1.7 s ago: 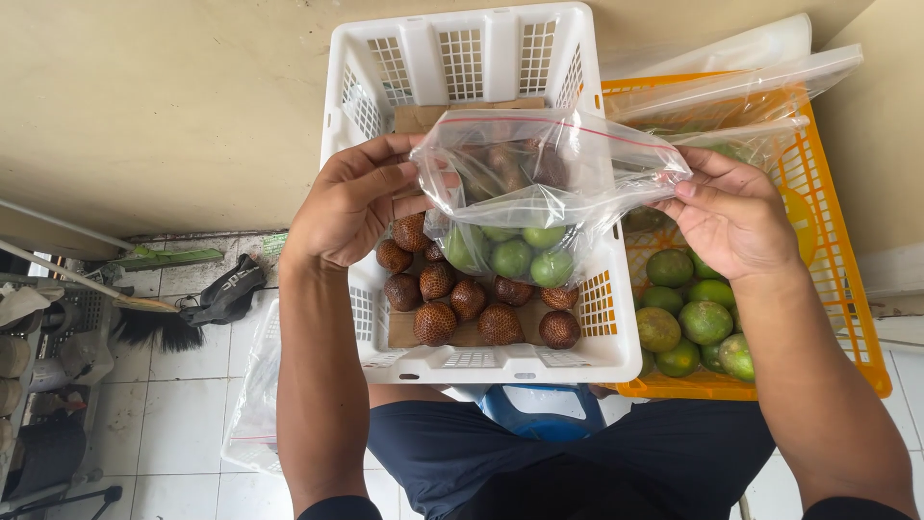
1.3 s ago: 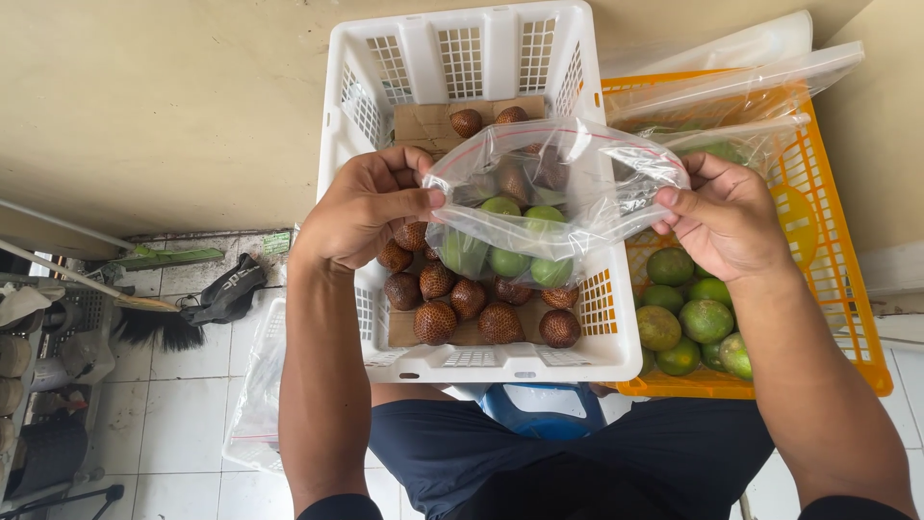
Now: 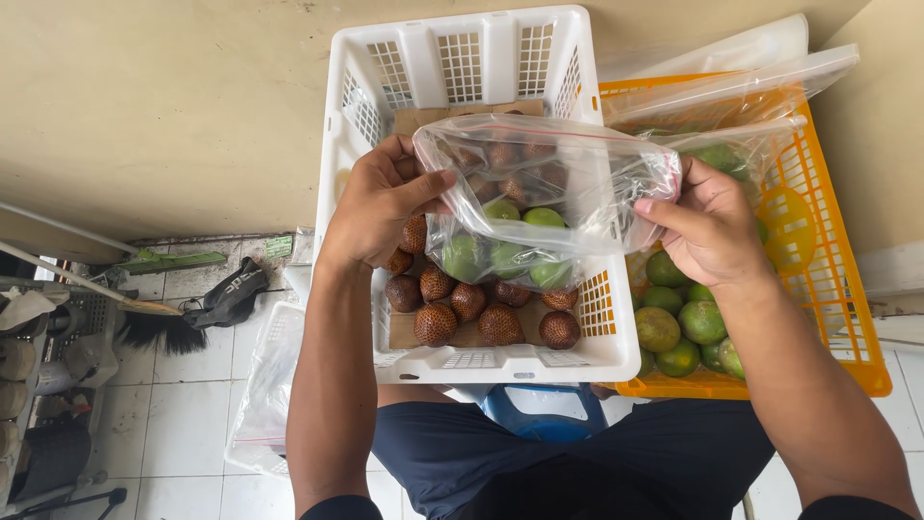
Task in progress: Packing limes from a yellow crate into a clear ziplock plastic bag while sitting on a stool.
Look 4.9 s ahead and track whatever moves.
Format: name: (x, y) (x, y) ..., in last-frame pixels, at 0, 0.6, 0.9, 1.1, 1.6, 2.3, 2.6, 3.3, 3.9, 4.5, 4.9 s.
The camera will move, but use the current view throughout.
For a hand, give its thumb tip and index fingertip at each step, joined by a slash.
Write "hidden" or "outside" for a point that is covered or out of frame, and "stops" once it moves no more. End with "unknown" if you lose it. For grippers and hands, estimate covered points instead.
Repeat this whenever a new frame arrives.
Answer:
clear ziplock bag of limes: (528, 201) (531, 199) (533, 198) (534, 199) (524, 210) (527, 203) (528, 197) (541, 218) (521, 255) (527, 245) (558, 244)
left hand: (449, 176)/(439, 158) (435, 158)/(438, 168) (413, 145)/(420, 159) (425, 156)/(411, 169) (417, 187)/(429, 174) (390, 146)/(406, 125) (372, 156)/(398, 139) (423, 208)/(418, 187) (356, 250)/(371, 216) (382, 220)/(371, 214) (417, 240)/(418, 214)
right hand: (641, 206)/(655, 186) (675, 190)/(670, 174) (729, 179)/(695, 157) (712, 178)/(692, 141) (663, 198)/(675, 163) (698, 174)/(704, 173) (719, 178)/(714, 175) (711, 207)/(702, 178) (702, 214)/(699, 205) (721, 215)/(705, 191) (721, 221)/(696, 202)

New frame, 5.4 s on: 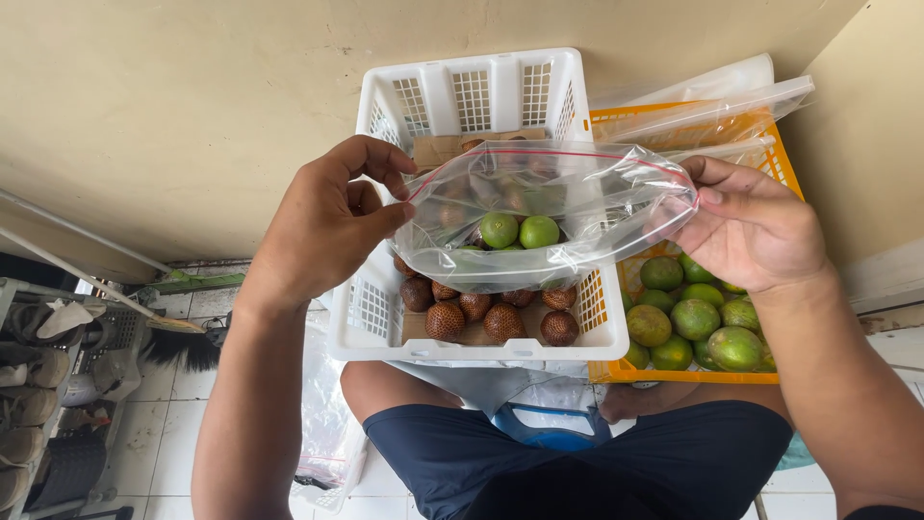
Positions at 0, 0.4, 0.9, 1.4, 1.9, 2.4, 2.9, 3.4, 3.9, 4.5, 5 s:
clear ziplock bag of limes: (531, 215) (524, 218) (520, 211) (521, 210) (516, 222) (517, 211) (511, 216) (517, 216) (524, 208) (488, 191) (482, 180)
left hand: (405, 210)/(412, 176) (356, 194)/(400, 169) (373, 160)/(379, 140) (408, 190)/(405, 150) (366, 194)/(376, 149) (341, 167)/(354, 132) (344, 174)/(357, 135) (356, 173)/(367, 135) (385, 173)/(396, 143) (607, 194)/(617, 170) (645, 192)/(607, 198)
right hand: (705, 198)/(674, 181) (679, 214)/(670, 198) (682, 216)/(664, 198) (682, 191)/(679, 192) (722, 178)/(712, 177) (730, 172)/(688, 154) (662, 198)/(672, 186) (719, 190)/(720, 166) (711, 159)/(714, 146) (656, 176)/(661, 160) (676, 188)/(677, 166)

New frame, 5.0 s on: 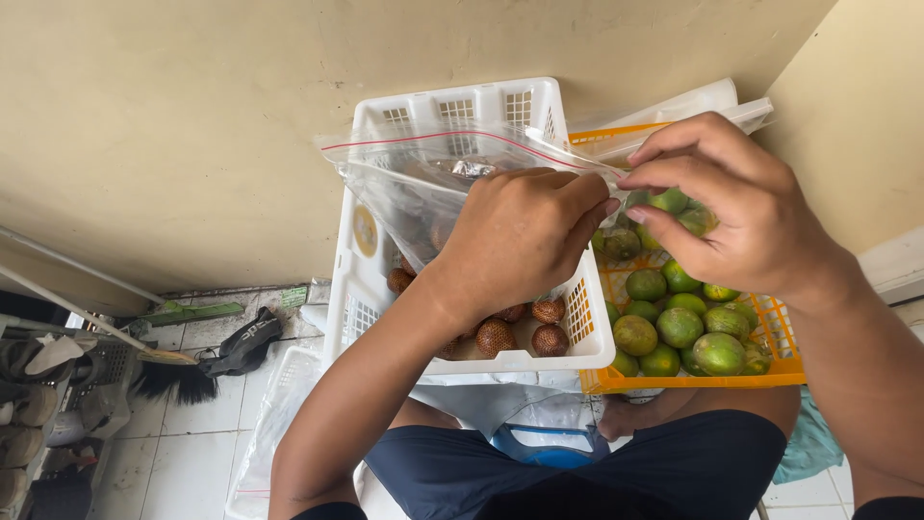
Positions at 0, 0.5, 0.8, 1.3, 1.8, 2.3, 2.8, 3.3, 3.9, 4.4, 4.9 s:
clear ziplock bag of limes: (459, 196) (477, 204) (468, 214) (447, 220) (448, 216) (453, 218) (448, 220) (483, 196) (481, 181) stops
left hand: (606, 203)/(574, 209) (556, 203)/(584, 186) (506, 208)/(515, 209) (466, 223)/(464, 229) (478, 237)/(472, 239) (474, 228)/(474, 236) (515, 231)/(515, 209) (368, 171)/(315, 136) (324, 153)/(323, 158) (360, 170)/(355, 152) (384, 200)/(395, 216)
right hand: (634, 198)/(632, 178) (582, 211)/(592, 173) (533, 214)/(528, 203) (491, 242)/(502, 229) (491, 248)/(507, 259) (502, 255)/(517, 270) (517, 227)/(511, 226) (593, 118)/(602, 114) (645, 75)/(657, 72) (637, 80)/(647, 77) (587, 139)/(611, 116)

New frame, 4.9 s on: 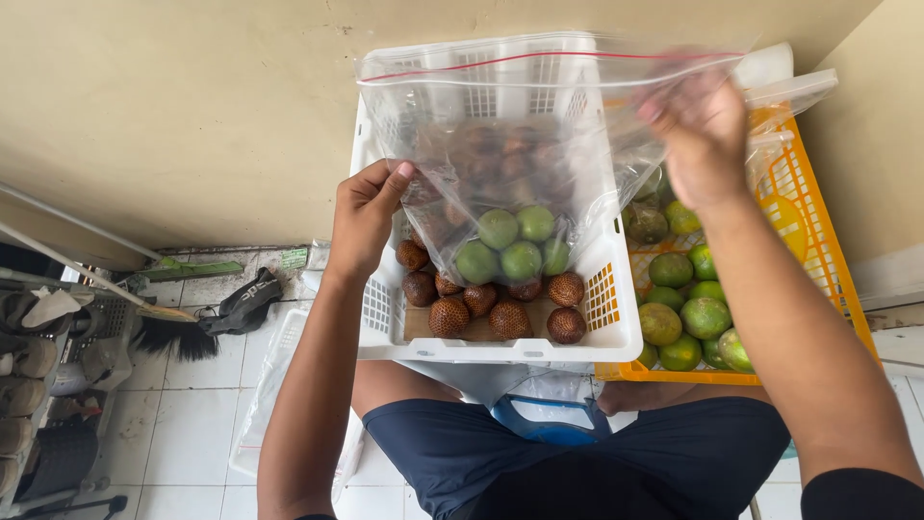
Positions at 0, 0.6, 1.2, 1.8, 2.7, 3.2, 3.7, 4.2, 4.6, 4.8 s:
clear ziplock bag of limes: (517, 159) (508, 160) (490, 154) (494, 153) (494, 163) (490, 194) (494, 177) stops
left hand: (409, 168)/(419, 187) (410, 176)/(430, 192) (379, 124)/(400, 144) (372, 141)/(390, 169) (368, 153)/(399, 175) (401, 175)/(404, 178) (374, 157)/(371, 180) (374, 158)/(381, 175) (375, 162)/(378, 179) (377, 162)/(386, 177)
right hand: (647, 109)/(676, 82) (597, 163)/(605, 155) (579, 64)/(572, 90) (616, 71)/(602, 99) (582, 136)/(581, 135) (568, 142)/(564, 149) (615, 105)/(603, 122) (602, 107)/(588, 127) (597, 115)/(580, 134) (597, 113)/(581, 133)

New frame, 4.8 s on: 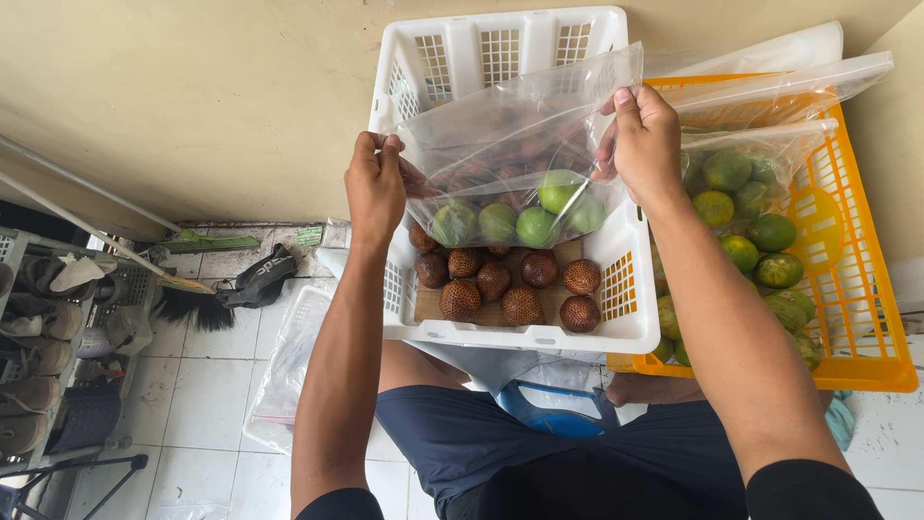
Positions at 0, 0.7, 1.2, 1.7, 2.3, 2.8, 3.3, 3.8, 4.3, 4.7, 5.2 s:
clear ziplock bag of limes: (514, 156) (513, 157) (512, 159) (507, 171) (508, 178) (510, 170) stops
left hand: (391, 138)/(400, 154) (378, 138)/(391, 153) (383, 137)/(379, 148) (383, 146)/(375, 132) (386, 144)/(397, 145) (380, 139)/(393, 135) (401, 148)/(406, 131) (402, 149)/(408, 130) (414, 157)/(397, 108) (417, 161)/(385, 105) (396, 147)/(376, 102)
right hand: (623, 92)/(605, 113) (613, 103)/(604, 122) (621, 97)/(610, 114) (617, 109)/(604, 122) (615, 104)/(605, 113) (627, 96)/(617, 111) (635, 84)/(623, 100) (630, 86)/(616, 95) (637, 82)/(624, 91) (644, 77)/(629, 85) (595, 146)/(598, 112)

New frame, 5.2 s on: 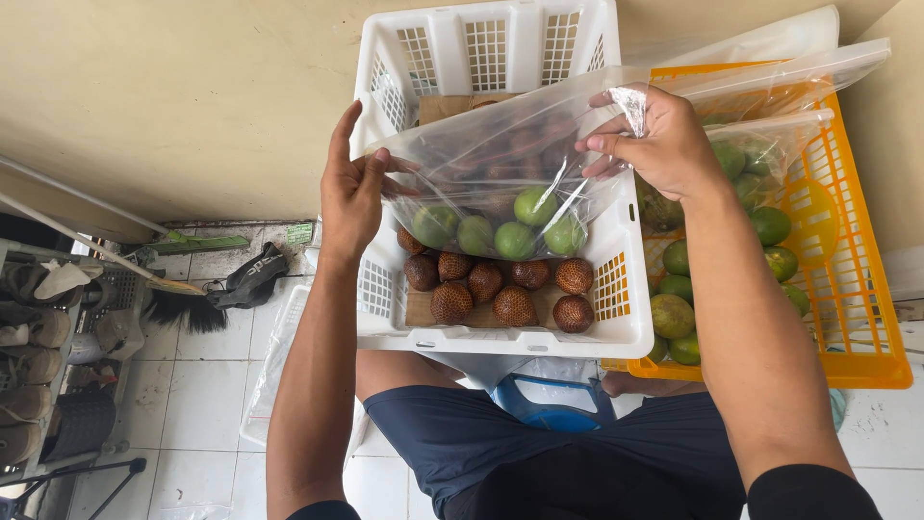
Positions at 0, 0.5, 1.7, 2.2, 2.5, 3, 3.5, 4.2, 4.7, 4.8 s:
clear ziplock bag of limes: (502, 172) (495, 165) (519, 135) (514, 135) (513, 133) (525, 131) (531, 126) (524, 133) stops
left hand: (379, 151)/(356, 104) (361, 142)/(341, 104) (406, 95)/(355, 22) (358, 43)/(377, 54) (333, 36)/(370, 47) (338, 32)/(362, 64) (595, 32)/outside (708, 49)/(725, 51) (730, 51)/(731, 60) (729, 47)/(726, 56)
right hand: (587, 145)/(590, 109) (583, 128)/(593, 99) (684, 78)/(673, 66) (720, 56)/(719, 50) (751, 39)/(726, 56) (757, 46)/(727, 79) (752, 54)/(717, 78) (766, 54)/(739, 71) (759, 59)/(733, 91) (764, 57)/(732, 84)

